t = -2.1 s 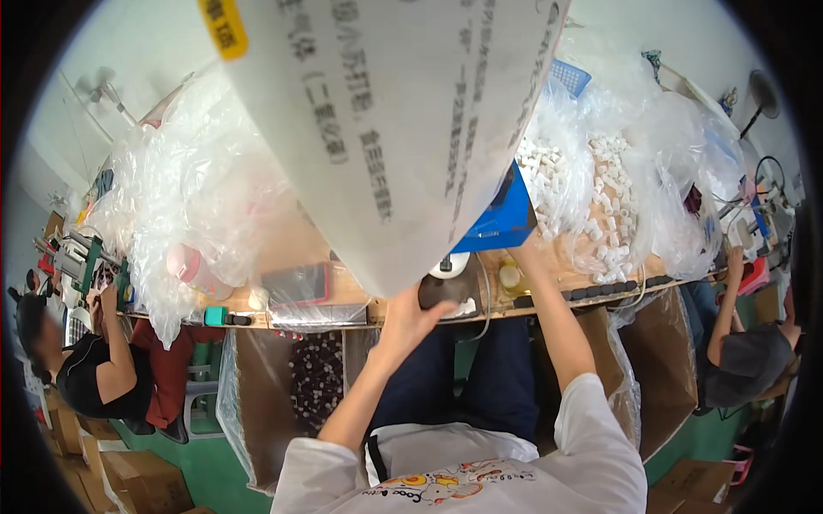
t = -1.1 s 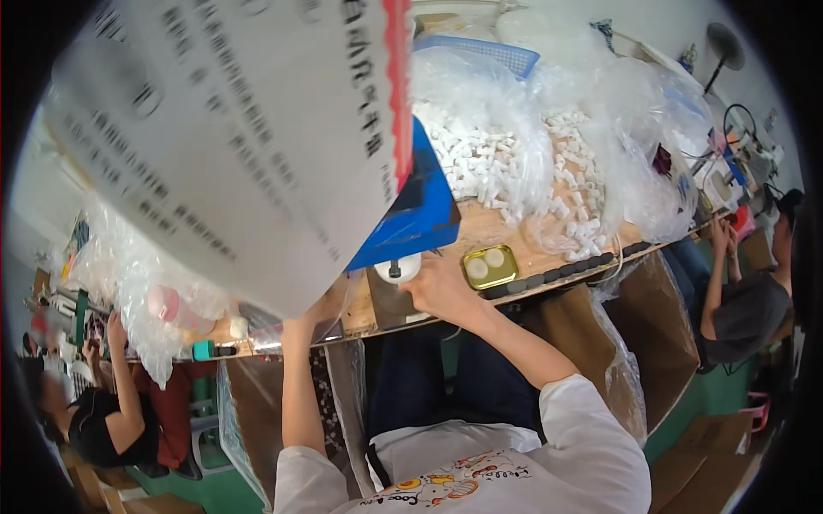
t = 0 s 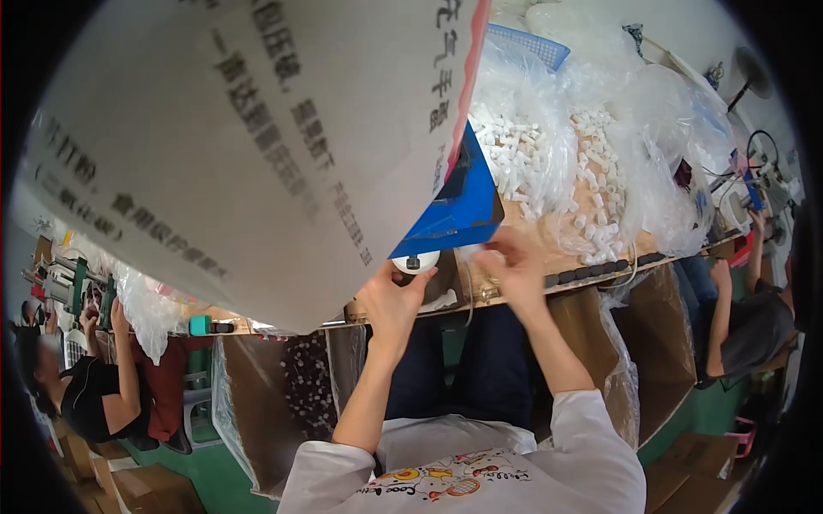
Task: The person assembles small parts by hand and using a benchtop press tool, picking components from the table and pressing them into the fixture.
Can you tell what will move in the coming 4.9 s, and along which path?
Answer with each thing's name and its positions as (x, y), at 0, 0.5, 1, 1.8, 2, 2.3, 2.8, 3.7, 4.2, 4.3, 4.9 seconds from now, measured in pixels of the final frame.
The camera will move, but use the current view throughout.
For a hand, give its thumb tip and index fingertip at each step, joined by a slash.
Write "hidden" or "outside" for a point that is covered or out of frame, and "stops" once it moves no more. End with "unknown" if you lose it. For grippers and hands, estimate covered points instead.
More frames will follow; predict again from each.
small white plastic sleeve: hidden hidden hidden hidden hidden hidden hidden hidden hidden (496, 182) (459, 222)
left hand: (426, 270)/(405, 264) (429, 282)/(404, 259) (419, 281)/(410, 266) (316, 248)/(311, 243) (347, 247)/(340, 237) (418, 278)/(412, 262) (415, 277)/(407, 258) (416, 273)/(411, 261) (420, 275)/(410, 270) (421, 276)/(411, 270) (414, 274)/(403, 254)
right hand: (477, 254)/(477, 241) (470, 238)/(464, 215) (511, 178)/(508, 167) (408, 273)/(412, 265) (452, 251)/(453, 240) (575, 201)/(579, 197) (546, 229)/(548, 218) (425, 273)/(422, 265) (501, 195)/(495, 182) (498, 194)/(492, 183) (464, 215)/(464, 205)

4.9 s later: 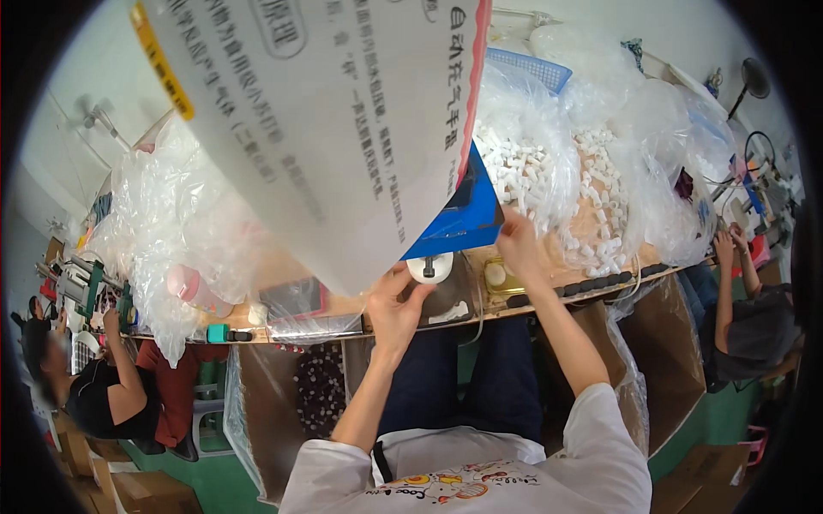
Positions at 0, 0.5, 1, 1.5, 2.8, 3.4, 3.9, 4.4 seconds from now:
small white plastic sleeve: (474, 238) (433, 280) hidden hidden hidden hidden hidden hidden
dark purple tube: hidden hidden hidden (412, 291) (422, 285) (410, 291) (361, 324) hidden
left hand: (432, 284)/(422, 266) (336, 264)/(329, 259) (388, 263)/(385, 251) (433, 285)/(428, 275) (443, 285)/(435, 270) (429, 290)/(415, 265) (367, 330)/(355, 317) (368, 254)/(362, 246)
right hand: (480, 230)/(479, 221) (428, 286)/(430, 269) (583, 238)/(590, 235) (518, 270)/(518, 265) (518, 215)/(518, 209) (491, 231)/(492, 218) (447, 272)/(443, 264) (422, 289)/(417, 274)

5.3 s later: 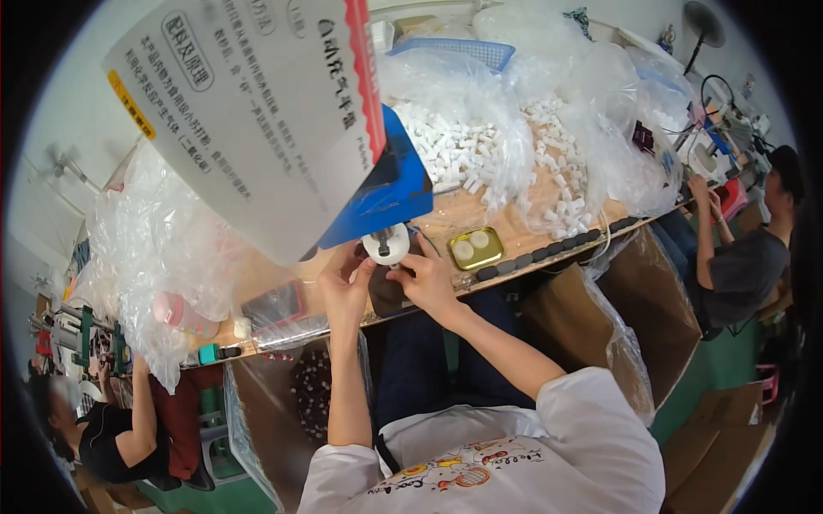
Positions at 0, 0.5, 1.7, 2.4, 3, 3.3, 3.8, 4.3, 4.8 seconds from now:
dark purple tube: (355, 272) (378, 272) (382, 273) (382, 285) hidden hidden hidden hidden hidden
small white plastic insert: hidden hidden hidden hidden hidden hidden hidden (550, 230) (442, 235)
left hand: (373, 255)/(360, 236) (395, 269)/(392, 253) (404, 269)/(390, 264) (398, 280)/(382, 258) (306, 256)/(297, 245) (323, 247)/(315, 236) (365, 249)/(355, 236) (403, 273)/(392, 258) (405, 266)/(392, 255)
right hand: (391, 271)/(395, 265) (564, 210)/(559, 200) (411, 240)/(409, 229) (440, 189)/(431, 177) (405, 257)/(398, 248) (387, 272)/(380, 264) (412, 276)/(397, 256) (549, 234)/(544, 228) (454, 240)/(452, 232)

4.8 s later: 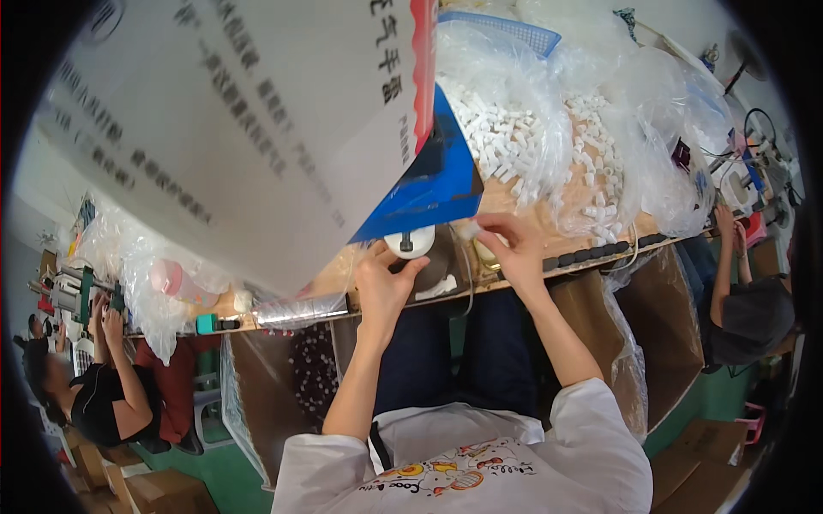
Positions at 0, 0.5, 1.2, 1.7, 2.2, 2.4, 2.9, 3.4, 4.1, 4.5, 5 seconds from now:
small white plastic sleeve: hidden hidden hidden hidden hidden hidden hidden hidden (488, 177) (515, 189) (485, 239)
left hand: (422, 259)/(410, 245) (417, 270)/(402, 253) (414, 258)/(405, 243) (309, 263)/(300, 257) (365, 261)/(359, 243) (388, 279)/(381, 256) (407, 264)/(406, 250) (418, 264)/(409, 248) (421, 264)/(407, 245) (314, 254)/(308, 242) (310, 207)/(305, 204)
right hand: (479, 237)/(477, 228) (452, 240)/(434, 219) (503, 178)/(502, 169) (422, 259)/(416, 252) (559, 211)/(564, 199) (589, 217)/(588, 205) (497, 249)/(489, 234) (429, 263)/(426, 251) (488, 179)/(486, 172) (510, 193)/(506, 177) (486, 246)/(475, 232)

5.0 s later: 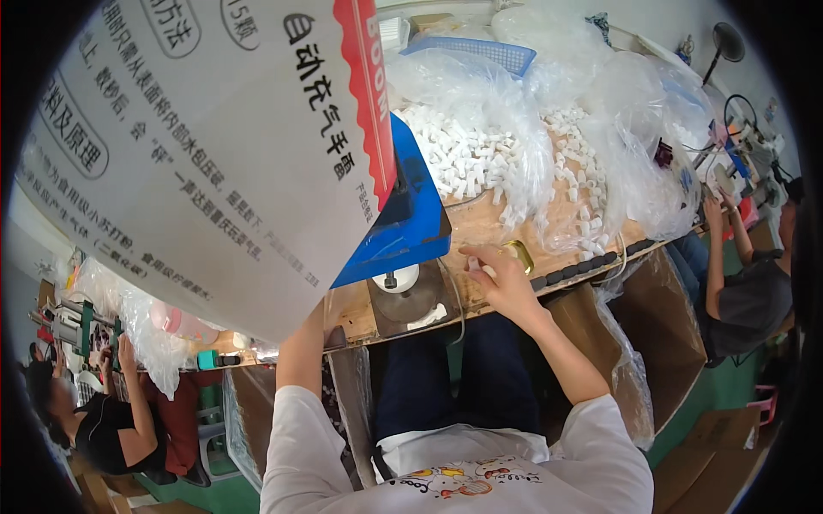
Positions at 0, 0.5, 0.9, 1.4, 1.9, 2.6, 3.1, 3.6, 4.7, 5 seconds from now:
small white plastic sleeve: (473, 263) (441, 276) (407, 289) (399, 291) hidden hidden hidden hidden hidden hidden
dark purple tube: hidden hidden hidden (367, 298) (373, 290) (386, 299) (383, 302) (385, 306) hidden hidden
small white plastic insert: hidden hidden hidden hidden (588, 232) (512, 253) (465, 262) hidden hidden hidden
left hand: (303, 240)/(298, 238) (385, 288)/(374, 284) (351, 367)/(336, 346) (380, 307)/(345, 274) (393, 291)/(381, 281) (411, 301)/(404, 284) (407, 295)/(397, 281) (402, 298)/(391, 285) (301, 271)/(291, 260) (355, 270)/(348, 259)
right hand: (475, 269)/(463, 257) (448, 275)/(443, 264) (409, 287)/(404, 274) (457, 259)/(458, 248) (568, 227)/(571, 221) (514, 256)/(517, 250) (473, 265)/(472, 254) (431, 274)/(419, 262) (395, 293)/(398, 286) (401, 287)/(406, 282)

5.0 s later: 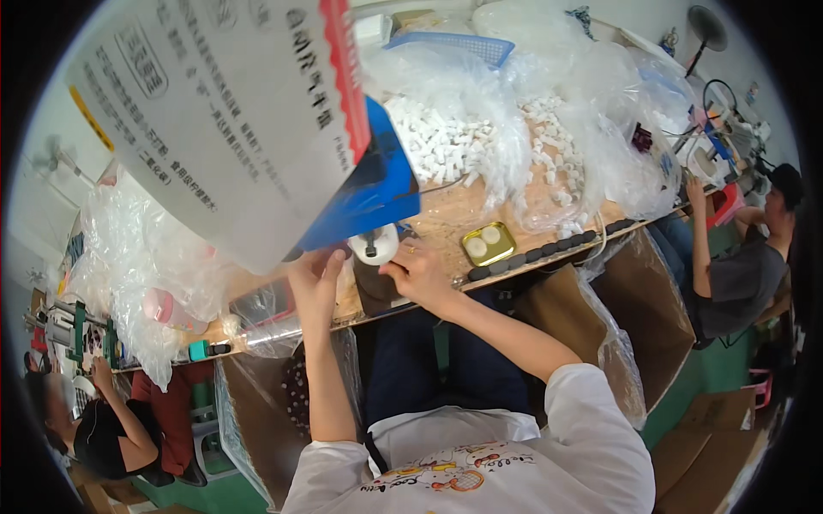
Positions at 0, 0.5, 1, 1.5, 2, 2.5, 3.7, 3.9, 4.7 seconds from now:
dark purple tube: hidden (355, 270) (371, 278) (377, 281) (377, 283) (369, 297) hidden hidden hidden
left hand: (340, 252)/(333, 243) (370, 263)/(365, 247) (391, 270)/(377, 260) (391, 277)/(386, 261) (390, 274)/(383, 260) (389, 292)/(372, 267) (330, 263)/(324, 255) (337, 263)/(331, 251) (398, 274)/(386, 265)
right hand: (384, 267)/(389, 262) (479, 213)/(480, 207) (479, 234)/(475, 232) (401, 265)/(392, 253) (401, 255)/(389, 243) (446, 178)/(443, 165) (407, 250)/(405, 239) (548, 176)/(551, 179) (474, 230)/(474, 225)

